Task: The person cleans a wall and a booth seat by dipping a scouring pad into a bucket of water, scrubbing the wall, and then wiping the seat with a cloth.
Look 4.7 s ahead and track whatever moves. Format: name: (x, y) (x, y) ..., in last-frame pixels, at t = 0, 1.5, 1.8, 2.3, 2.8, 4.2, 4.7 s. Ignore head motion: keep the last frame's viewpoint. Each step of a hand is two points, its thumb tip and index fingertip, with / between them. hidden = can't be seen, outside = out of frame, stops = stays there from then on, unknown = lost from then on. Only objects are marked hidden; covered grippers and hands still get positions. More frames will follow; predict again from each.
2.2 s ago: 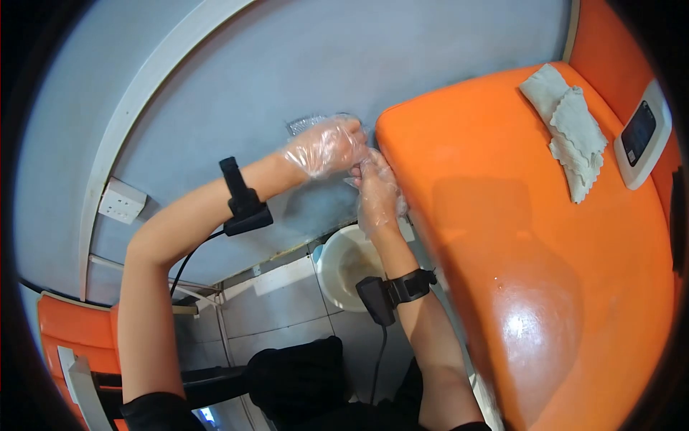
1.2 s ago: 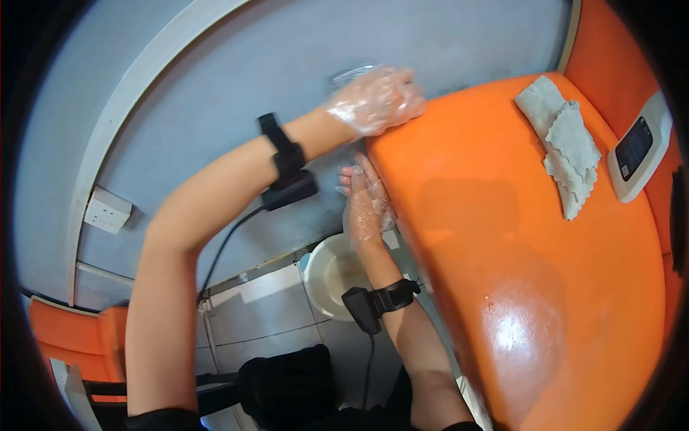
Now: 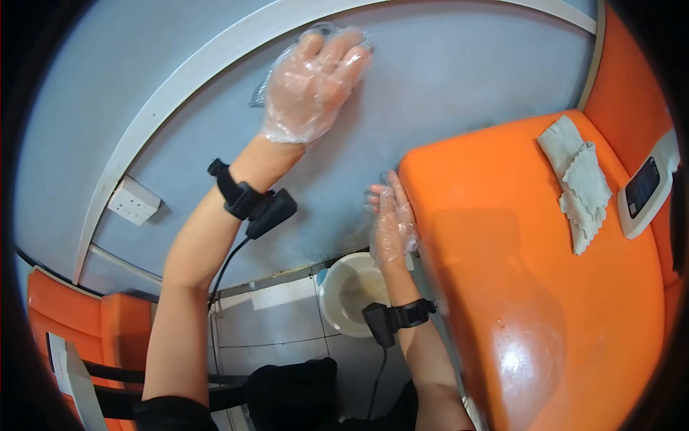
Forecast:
silver mesh scouring pad: (301, 59) (311, 171) (236, 137) (311, 202) (339, 201) (382, 257) (381, 260)
left hand: (348, 71)/(361, 55) (342, 192)/(340, 186) (239, 160)/(248, 137) (333, 218)/(340, 207) (357, 219)/(365, 209) (377, 269)/(387, 254) (373, 274)/(384, 258)
right hand: (385, 189)/(389, 175) (386, 194)/(392, 179) (378, 203)/(375, 192) (371, 228)/(366, 222) (383, 233)/(379, 228) (386, 291)/(389, 289) (392, 287)/(394, 287)

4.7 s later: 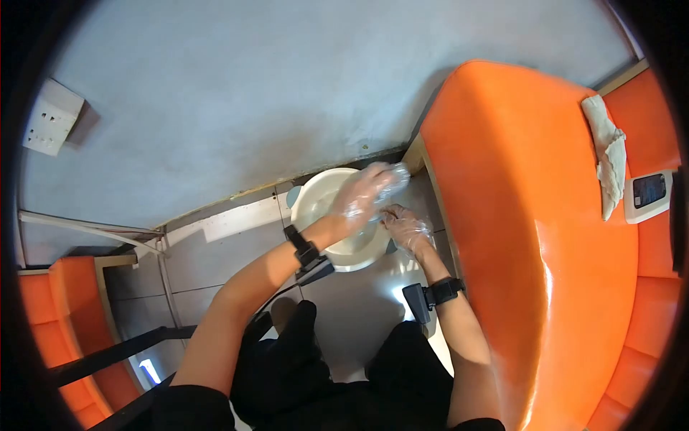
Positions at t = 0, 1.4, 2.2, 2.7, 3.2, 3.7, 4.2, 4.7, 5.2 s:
silver mesh scouring pad: (390, 180) (342, 236) (342, 211) (273, 156) (283, 193) (277, 176) (288, 177) (297, 194) (316, 193)
white plastic basin with blue handles: (340, 220) (342, 218) (342, 218) (342, 218) (340, 220) (308, 227) (310, 229) (318, 225) (327, 225)
left hand: (377, 196)/(396, 179) (351, 230)/(349, 207) (339, 220)/(342, 199) (266, 170)/(280, 156) (278, 188)/(274, 185) (277, 167)/(265, 166) (290, 174)/(276, 164) (286, 185)/(278, 180) (312, 181)/(302, 174)
right hand: (383, 213)/(383, 213) (355, 194)/(348, 202) (367, 191)/(352, 195) (357, 196)/(347, 200) (382, 212)/(393, 206) (350, 204)/(352, 185) (350, 218)/(359, 207) (357, 208)/(365, 206) (364, 198)/(376, 184)

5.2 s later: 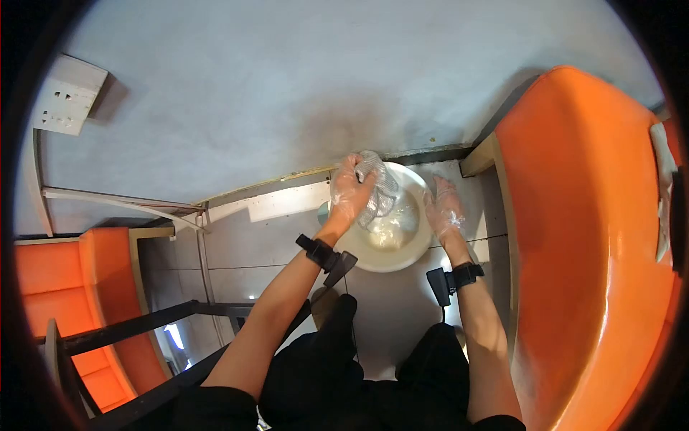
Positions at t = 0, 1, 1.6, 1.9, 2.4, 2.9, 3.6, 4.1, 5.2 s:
silver mesh scouring pad: (376, 183) (395, 77) (382, 118) (468, 34) (395, 159) (380, 166) outside hidden (398, 194)
white plastic basin with blue handles: (382, 217) (382, 217) (382, 217) (382, 217) (382, 217) (382, 217) (382, 217) (386, 218) (412, 212)
left hand: (373, 171)/(362, 161) (367, 99)/(403, 93) (372, 144)/(398, 133) (450, 81)/(486, 72) (386, 165)/(394, 146) (376, 146)/(390, 139) (341, 25)/outside unknown
right hand: (425, 194)/(437, 180) (433, 168)/(433, 151) (430, 172)/(428, 159) (431, 167)/(430, 154) (417, 172)/(425, 154) (402, 162)/(396, 164) (431, 162)/(422, 164) (432, 218)/(454, 213) (420, 192)/(426, 179)

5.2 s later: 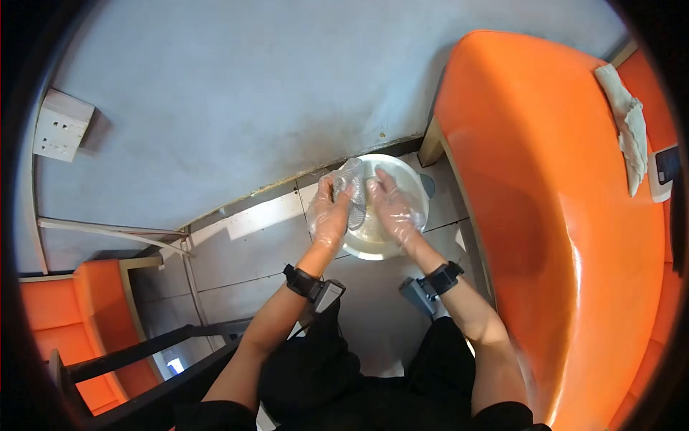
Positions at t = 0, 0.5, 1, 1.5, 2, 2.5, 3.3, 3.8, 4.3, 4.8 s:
silver mesh scouring pad: (352, 189) (354, 198) (368, 122) (357, 124) (350, 135) (348, 147) (348, 187) (304, 134) (316, 168) (327, 166)
left hand: (351, 188)/(346, 179) (351, 206)/(343, 191) (320, 195)/(320, 180) (308, 193)/(310, 182) (314, 195)/(315, 185) (311, 196)/(312, 186) (355, 185)/(343, 164) (296, 149)/(308, 121) (321, 175)/(330, 168) (333, 167)/(334, 162)
right hand: (369, 183)/(378, 172) (352, 187)/(361, 171) (364, 127)/(375, 118) (365, 102)/(385, 110) (359, 112)/(377, 118) (349, 132)/(366, 131) (361, 173)/(359, 182) (376, 166)/(362, 163) (383, 172)/(375, 179) (377, 178)/(373, 178)

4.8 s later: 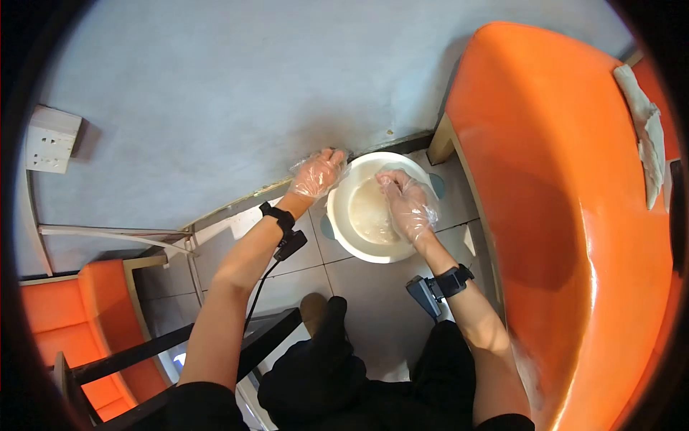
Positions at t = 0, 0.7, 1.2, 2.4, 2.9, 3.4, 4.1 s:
silver mesh scouring pad: (332, 165) (345, 155) (362, 157) (395, 147) (380, 219) (379, 226) (382, 237)
left hand: (338, 166)/(339, 160) (351, 161)/(351, 155) (358, 162)/(365, 155) (399, 143)/(392, 134) (372, 213)/(373, 204) (384, 221)/(369, 198) (385, 231)/(365, 207)
right hand: (384, 180)/(379, 179) (397, 189)/(392, 189) (396, 184)/(391, 185) (412, 190)/(407, 191) (405, 194)/(399, 197) (386, 192)/(384, 190) (390, 192)/(388, 205)

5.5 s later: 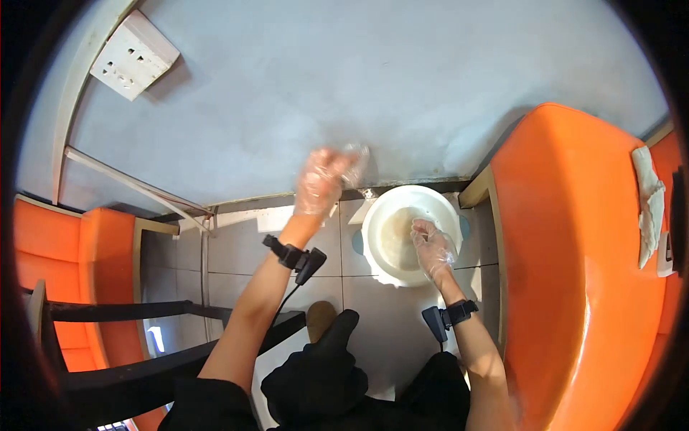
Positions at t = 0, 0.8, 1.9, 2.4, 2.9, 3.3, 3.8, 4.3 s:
silver mesh scouring pad: (351, 164) (255, 85) (147, 20) (173, 28) (188, 51) (428, 19) (417, 170) (414, 188)
left hand: (337, 172)/(353, 157) (251, 110)/(247, 81) (146, 43)/(123, 15) (180, 57)/(160, 18) (183, 73)/(165, 41) (411, 46)/(411, 4) (405, 146)/(414, 141) (396, 168)/(424, 174)
right hand: (414, 233)/(416, 224) (420, 226)/(419, 219) (412, 218)/(409, 212) (405, 218)/(402, 212) (409, 218)/(406, 213) (408, 211)/(404, 205) (433, 180)/(452, 152) (425, 194)/(429, 180)

